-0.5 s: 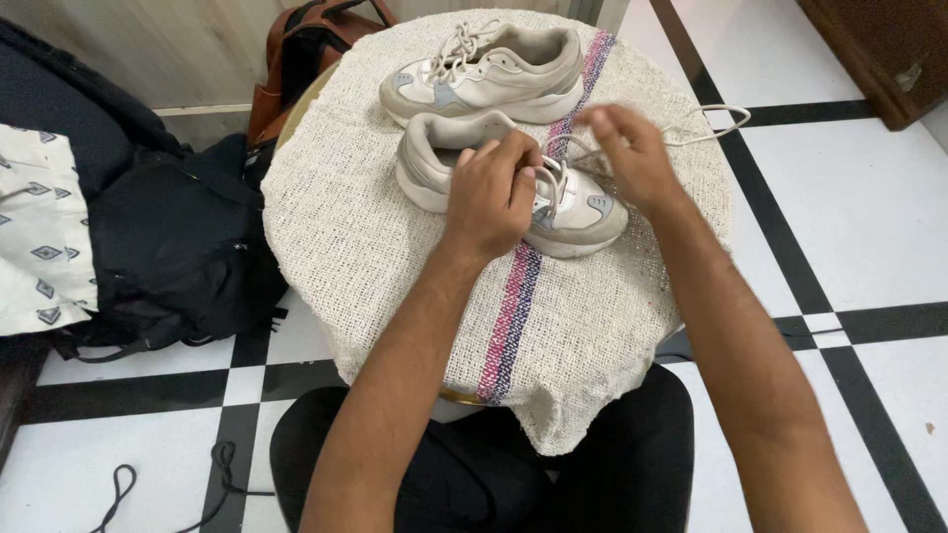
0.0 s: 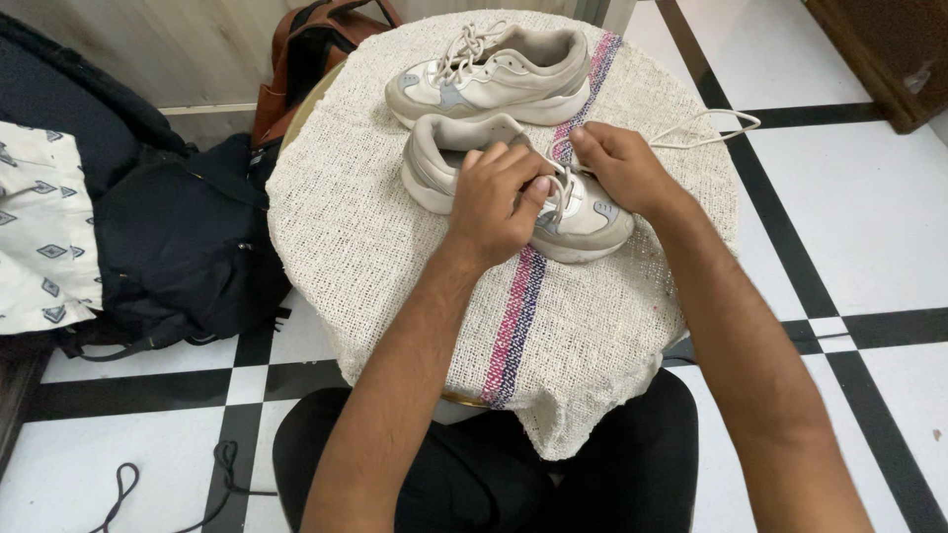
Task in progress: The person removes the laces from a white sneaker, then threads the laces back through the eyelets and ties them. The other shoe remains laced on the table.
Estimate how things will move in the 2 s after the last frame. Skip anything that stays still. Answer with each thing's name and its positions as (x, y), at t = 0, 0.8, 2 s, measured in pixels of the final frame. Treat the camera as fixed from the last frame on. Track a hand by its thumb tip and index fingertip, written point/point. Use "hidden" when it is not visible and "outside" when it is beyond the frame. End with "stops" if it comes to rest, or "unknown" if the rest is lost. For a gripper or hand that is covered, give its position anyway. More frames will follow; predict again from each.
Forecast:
white shoelace: (644, 145) (625, 133) (645, 148)
left hand: (547, 183)/(547, 183) (531, 192)/(548, 175) (531, 156)/(543, 138)
right hand: (571, 132)/(578, 164) (645, 68)/(655, 113) (552, 175)/(556, 165)

